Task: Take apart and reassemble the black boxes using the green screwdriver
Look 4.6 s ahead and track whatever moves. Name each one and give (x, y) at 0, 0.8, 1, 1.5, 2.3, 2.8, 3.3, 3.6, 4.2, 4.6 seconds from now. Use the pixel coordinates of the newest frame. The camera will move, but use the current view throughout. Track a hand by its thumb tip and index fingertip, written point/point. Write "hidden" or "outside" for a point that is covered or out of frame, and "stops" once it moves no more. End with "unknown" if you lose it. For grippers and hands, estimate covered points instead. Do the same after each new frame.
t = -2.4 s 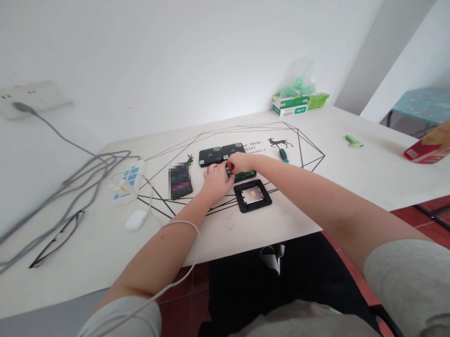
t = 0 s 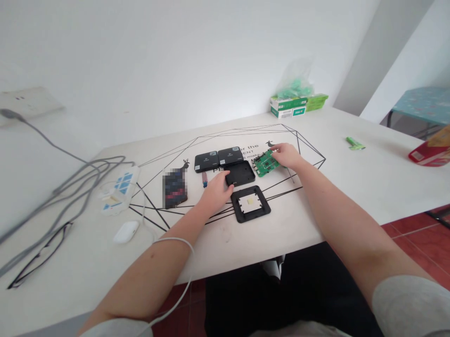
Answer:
green-handled screwdriver: hidden (284, 153) (267, 151) (239, 171) (242, 171) (242, 175) (241, 178) stops
left hand: (231, 185)/(230, 172) (247, 220)/(243, 206) (251, 215)/(245, 202) (248, 210)/(246, 196) (245, 208)/(246, 203) stops
right hand: (274, 156)/(269, 152) (282, 159)/(285, 152) (265, 144)/(267, 130) (238, 174)/(229, 157) (239, 175)/(234, 156) (237, 172)/(238, 164) (245, 164)/(238, 166) (242, 167)/(242, 164) (241, 168)/(242, 164) (244, 164)/(235, 167)

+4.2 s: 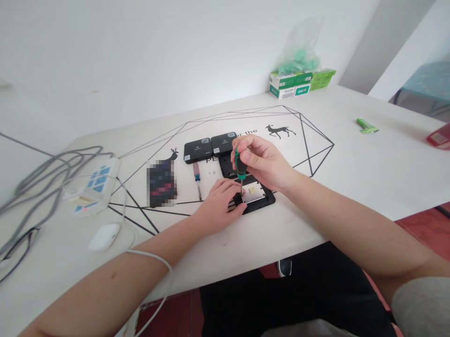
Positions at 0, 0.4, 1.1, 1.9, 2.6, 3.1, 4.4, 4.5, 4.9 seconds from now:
left hand: (244, 203)/(245, 198) (244, 203)/(245, 198) (242, 203)/(243, 186) (247, 209)/(236, 181) stops
right hand: (239, 158)/(241, 153) (244, 153)/(232, 156) (242, 154)/(229, 155) (239, 170)/(233, 160) (238, 163)/(235, 152) (242, 165)/(232, 154) (242, 164)/(230, 153) (238, 171)/(232, 152) (245, 155)/(227, 150)

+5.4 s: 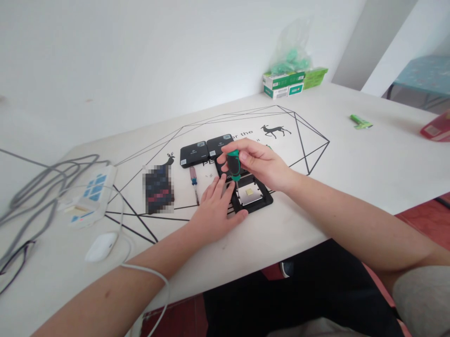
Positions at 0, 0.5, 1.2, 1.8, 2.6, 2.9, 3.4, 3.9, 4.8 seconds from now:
right hand: (240, 154)/(222, 153) (239, 154)/(222, 149) (235, 151)/(220, 149) (230, 151)/(219, 150) (219, 155)/(212, 156) (230, 151)/(225, 147) (228, 159)/(225, 139) (224, 164)/(225, 146) (233, 149)/(231, 138)

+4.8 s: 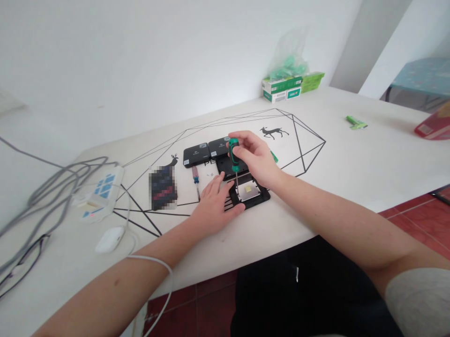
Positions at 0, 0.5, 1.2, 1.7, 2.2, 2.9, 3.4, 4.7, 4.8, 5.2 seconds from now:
green-handled screwdriver: (235, 158) (238, 149) (247, 149) (249, 149) (248, 149) (248, 149) (247, 154) (248, 155) stops
left hand: (242, 205)/(233, 183) (226, 187)/(227, 191) (222, 187)/(228, 179) (240, 208)/(242, 194) (240, 208)/(243, 193) (240, 208)/(242, 193) (240, 208)/(242, 193) (240, 207)/(236, 185) stops
right hand: (232, 148)/(229, 138) (238, 135)/(242, 127) (242, 137)/(246, 129) (242, 140)/(245, 130) (240, 140)/(244, 130) (240, 140)/(244, 130) (239, 149)/(242, 141) (246, 134)/(239, 141) (246, 131)/(239, 139) (248, 134)/(243, 140)

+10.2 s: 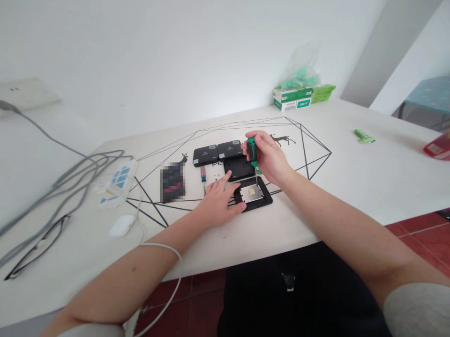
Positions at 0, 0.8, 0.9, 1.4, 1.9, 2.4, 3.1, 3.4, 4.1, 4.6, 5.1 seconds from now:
green-handled screwdriver: (252, 154) (254, 154) (255, 154) (256, 151) (253, 152) (260, 149) (260, 152) (258, 154) (256, 161) (260, 172) (262, 169)
left hand: (245, 204)/(239, 185) (241, 186)/(238, 180) (241, 185)/(237, 180) (240, 184)/(237, 181) (242, 185)/(238, 183) (220, 173)/(220, 175) (215, 175)/(220, 173) (229, 175)/(231, 177) (239, 176)/(239, 177) (244, 181)/(245, 177) (253, 204)/(248, 191)
right hand: (255, 134)/(248, 137) (245, 148)/(249, 138) (247, 149)/(250, 133) (247, 148)/(249, 131) (251, 143)/(253, 136) (259, 138)/(264, 135) (254, 146)/(256, 136) (252, 152)/(253, 140) (242, 157)/(248, 150) (260, 154)/(250, 159) (264, 155)/(255, 154)

